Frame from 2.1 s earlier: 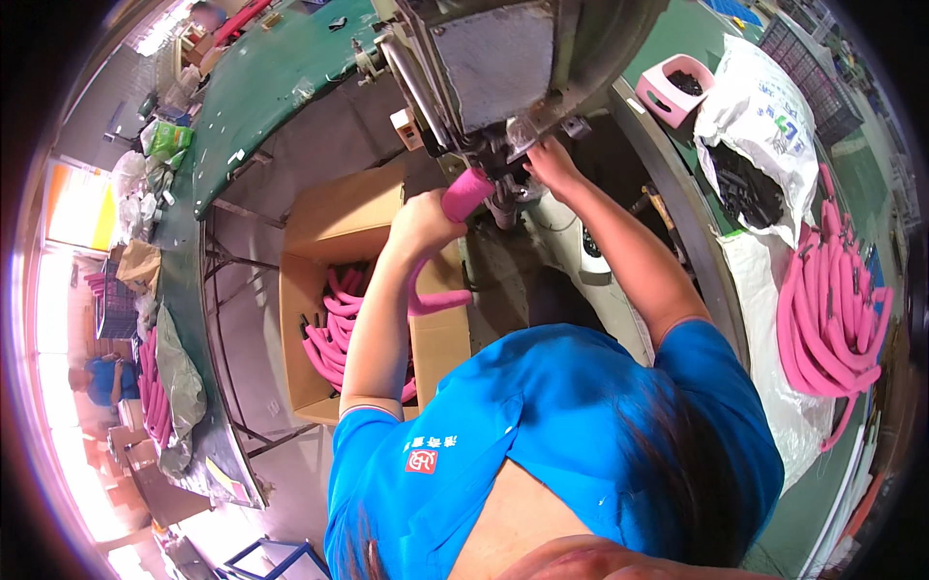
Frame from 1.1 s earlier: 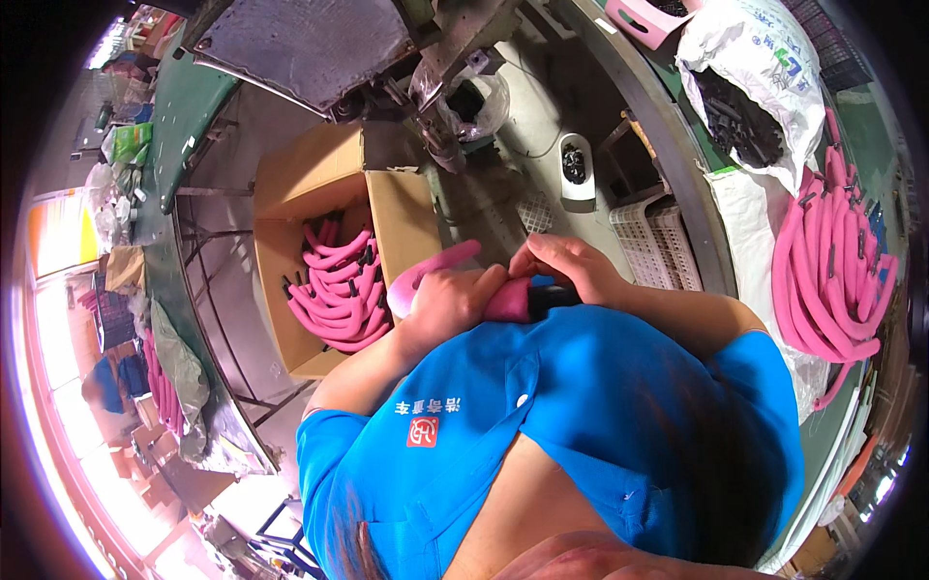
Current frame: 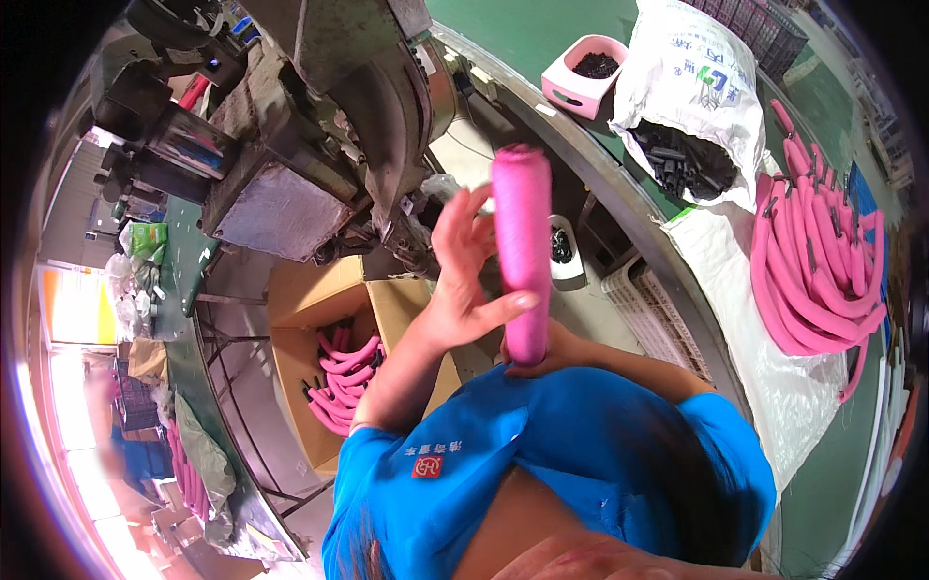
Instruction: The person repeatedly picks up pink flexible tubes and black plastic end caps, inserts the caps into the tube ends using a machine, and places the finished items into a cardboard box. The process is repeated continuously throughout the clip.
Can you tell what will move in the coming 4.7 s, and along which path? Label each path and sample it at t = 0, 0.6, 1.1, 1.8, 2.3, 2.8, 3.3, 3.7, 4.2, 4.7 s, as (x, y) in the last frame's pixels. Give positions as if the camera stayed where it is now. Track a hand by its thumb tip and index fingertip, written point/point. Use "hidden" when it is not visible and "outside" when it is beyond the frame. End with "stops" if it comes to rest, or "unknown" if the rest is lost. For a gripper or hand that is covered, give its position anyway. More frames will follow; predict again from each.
pink foam-covered curved tube: (524, 275) (539, 323) (497, 336) (493, 331) (514, 335) (502, 350) (445, 357) (405, 345) (413, 362) (422, 372)
black plastic end cap: hidden hidden hidden (687, 181) (584, 225) (526, 258) (459, 269) (425, 244) (416, 272) (430, 288)
left hand: (534, 303)/(458, 191) (569, 304)/(548, 257) (506, 304)/(470, 262) (513, 344)/(501, 303) (538, 350)/(537, 315) (524, 361)/(521, 329) (472, 355)/(458, 318) (428, 332)/(416, 295) (435, 355)/(419, 322) (445, 371)/(431, 335)
right hand: (511, 376)/(508, 357) (514, 390)/(509, 369) (559, 282)/(557, 254) (676, 187)/(678, 192) (594, 189)/(575, 220) (517, 230)/(534, 258) (448, 250)/(460, 252) (435, 194)/(436, 209) (435, 201)/(441, 192) (401, 237)/(408, 241)

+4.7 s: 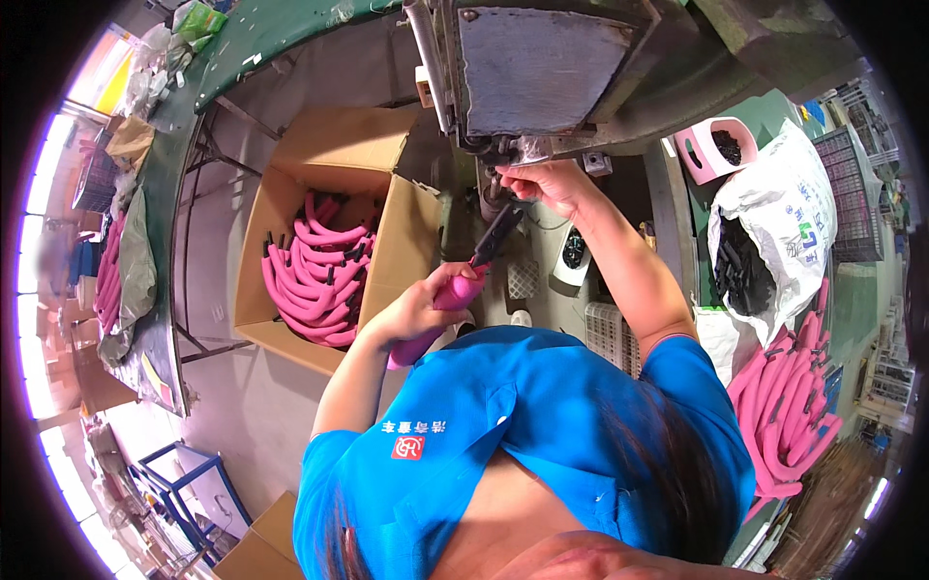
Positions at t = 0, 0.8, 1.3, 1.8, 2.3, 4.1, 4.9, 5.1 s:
pink foam-covered curved tube: (440, 307) (433, 244) (435, 253) (430, 254) (426, 249) (405, 360) (414, 354) (407, 352)
black plastic end cap: (499, 232) (506, 176) (502, 181) (509, 179) (515, 179) (441, 289) (457, 284) (443, 279)
left hand: (465, 320)/(471, 276) (470, 235)/(484, 191) (472, 245)/(481, 201) (472, 245)/(486, 200) (471, 239)/(488, 191) (427, 374)/(422, 326) (437, 372)/(437, 321) (429, 367)/(426, 309)
right hand: (505, 167)/(506, 174) (509, 128)/(512, 112) (509, 140)/(505, 147) (526, 143)/(531, 150) (535, 149)/(537, 151) (522, 144)/(528, 150) (527, 152)/(526, 149) (511, 164)/(505, 163)

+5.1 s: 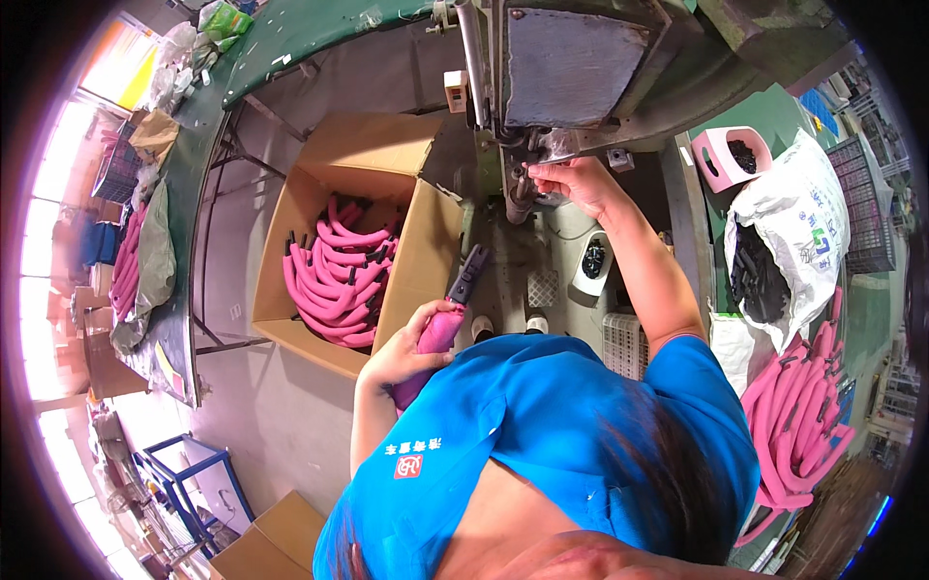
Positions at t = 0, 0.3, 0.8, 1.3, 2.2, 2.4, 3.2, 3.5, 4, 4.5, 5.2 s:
pink foam-covered curved tube: (430, 345) (405, 345) (306, 300) (326, 281) hidden hidden hidden hidden hidden hidden hidden
pink foam-covered curved tube: hidden hidden hidden hidden (703, 358) (639, 315) (521, 278) (499, 294) (485, 320) (491, 284) (455, 237)
black plastic end cap: (469, 273) (420, 254) (367, 227) hidden hidden hidden hidden hidden hidden hidden hidden
black plastic end cap: hidden hidden hidden hidden hidden hidden (729, 273) (637, 260) (611, 297) (553, 267) (532, 176)
left hand: (452, 359)/(451, 301) (424, 320)/(419, 291) (355, 276)/(345, 250) (443, 307)/(446, 286) (635, 330)/(652, 292) (650, 309)/(661, 279) (521, 300)/(519, 261) (500, 316)/(499, 277) (485, 340)/(494, 305) (494, 297)/(485, 275) (479, 222)/(476, 194)
right hand: (537, 165)/(531, 164) (548, 158)/(548, 163) (627, 256)/(625, 254) (654, 333)/(653, 333) (680, 349)/(693, 346) (664, 314)/(663, 310) (730, 283)/(732, 257) (658, 260)/(633, 242) (627, 278)/(598, 275) (572, 230)/(571, 253) (540, 145)/(539, 146)

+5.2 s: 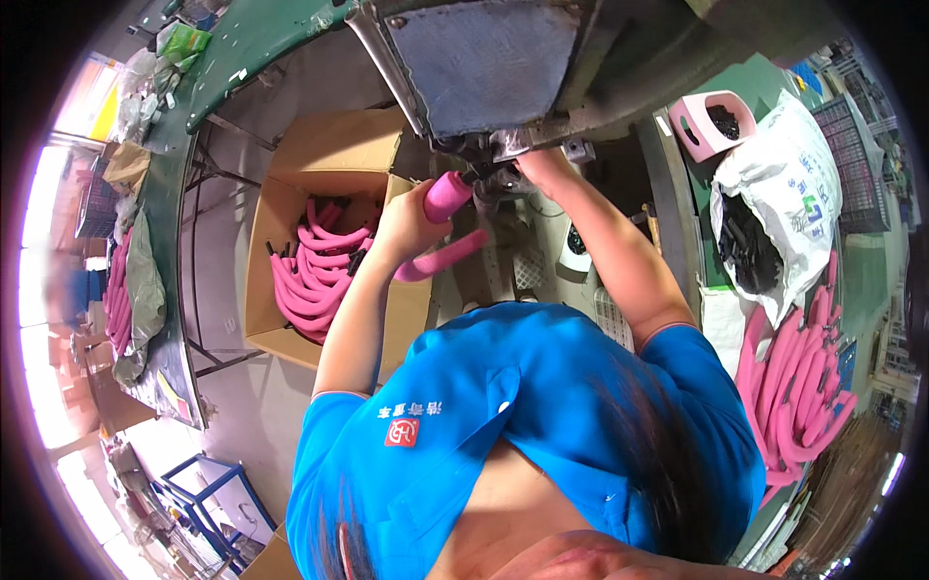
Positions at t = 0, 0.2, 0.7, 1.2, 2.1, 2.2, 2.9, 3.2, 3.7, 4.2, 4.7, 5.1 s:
pink foam-covered curved tube: (424, 239) (414, 248) (418, 239) (416, 236) (399, 322) (406, 322) (415, 320) (437, 318) (444, 350) (519, 312) (657, 283) (618, 276)
black plastic end cap: (496, 167) (501, 167) (514, 163) (518, 161) (442, 264) (448, 259) (452, 247) (491, 268) (541, 357) (321, 251) (518, 278) (675, 306)
left hand: (446, 221)/(441, 192) (449, 225)/(445, 198) (451, 218)/(447, 195) (451, 217)/(447, 196) (411, 326)/(399, 309) (419, 324)/(406, 309) (427, 321)/(412, 302) (446, 328)/(433, 308) (481, 361)/(479, 339) (399, 288)/(390, 273) (611, 282)/(614, 202) (698, 302)/(746, 198)
right hand: (502, 133)/(502, 133) (524, 131)/(517, 148) (514, 140)/(529, 136) (533, 136)/(535, 129) (512, 148)/(518, 144) (506, 146)/(515, 140) (490, 156)/(493, 160) (514, 146)/(510, 158) (541, 303)/(506, 349) (643, 253)/(654, 241) (540, 345)/(546, 329) (522, 347)/(522, 324)

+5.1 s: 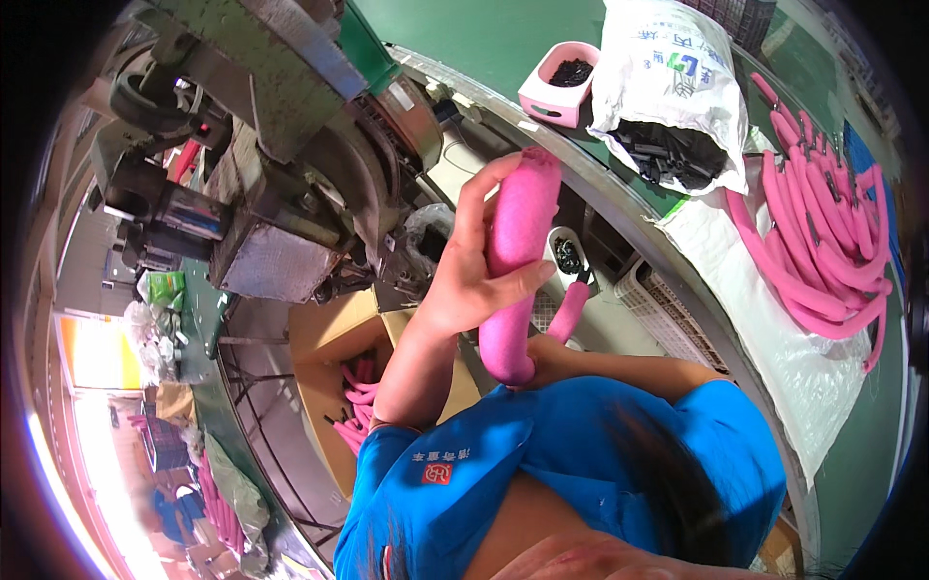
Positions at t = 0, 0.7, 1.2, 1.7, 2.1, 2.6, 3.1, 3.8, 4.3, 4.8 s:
pink foam-covered curved tube: (514, 290) (498, 354) (487, 367) (496, 339) (509, 328) (488, 371) (489, 395) (413, 373) (396, 339) (403, 345)
black plastic end cap: (585, 274) (595, 252) hidden hidden hidden hidden hidden (390, 321) hidden hidden
black plastic end cap: hidden hidden hidden (667, 166) (634, 195) (531, 274) (524, 342) (452, 302) (422, 270) (435, 261)
left hand: (548, 267)/(508, 156) (523, 365)/(471, 313) (499, 357)/(449, 309) (515, 356)/(480, 316) (528, 349)/(500, 304) (516, 392)/(477, 349) (526, 413)/(492, 378) (453, 362)/(430, 339) (417, 323)/(392, 295) (424, 322)/(400, 292)
right hand: (513, 389)/(502, 371) (515, 399)/(513, 382) (566, 292)/(556, 274) (660, 166)/(676, 164) (636, 176)/(634, 170) (523, 296)/(495, 277) (538, 364)/(500, 340) (434, 267)/(456, 274) (406, 239)/(410, 236) (430, 230)/(439, 229)

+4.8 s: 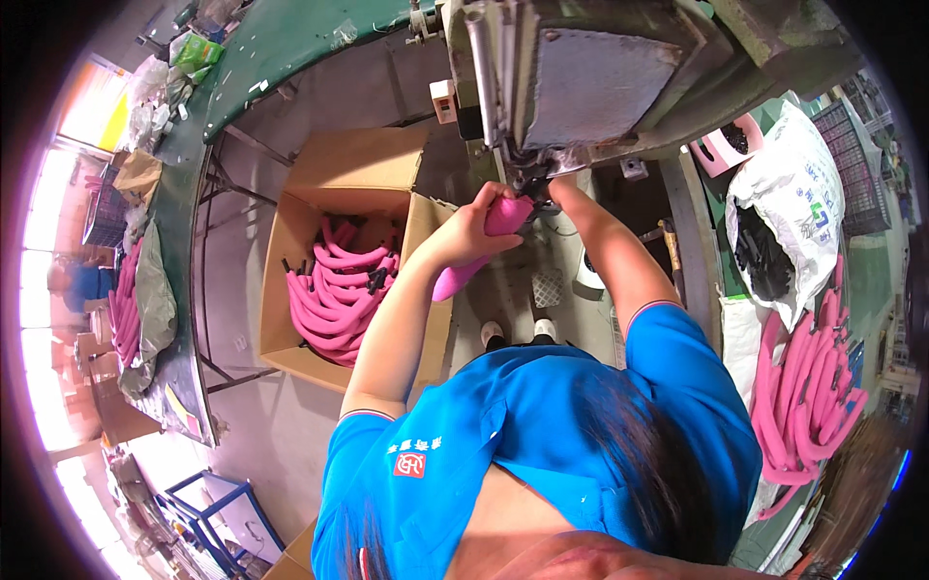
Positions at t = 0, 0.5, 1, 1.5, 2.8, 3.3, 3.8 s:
pink foam-covered curved tube: (476, 249) (472, 249) (467, 249) (398, 314) hidden hidden hidden
pink foam-covered curved tube: (761, 414) (761, 414) (761, 414) (761, 414) (756, 411) (693, 308) (663, 292)
black plastic end cap: (539, 187) (549, 177) (546, 184) (466, 242) hidden hidden hidden
left hand: (517, 242)/(510, 196) (516, 238)/(510, 191) (515, 234)/(512, 185) (437, 305)/(440, 254) (479, 317)/(487, 283) (722, 304)/(723, 267) (643, 308)/(641, 272)
right hand: (537, 154)/(541, 159) (561, 156)/(567, 148) (582, 168)/(581, 168) (541, 169)/(541, 171) (737, 372)/(745, 368) (626, 348)/(633, 324) (729, 265)/(734, 257)

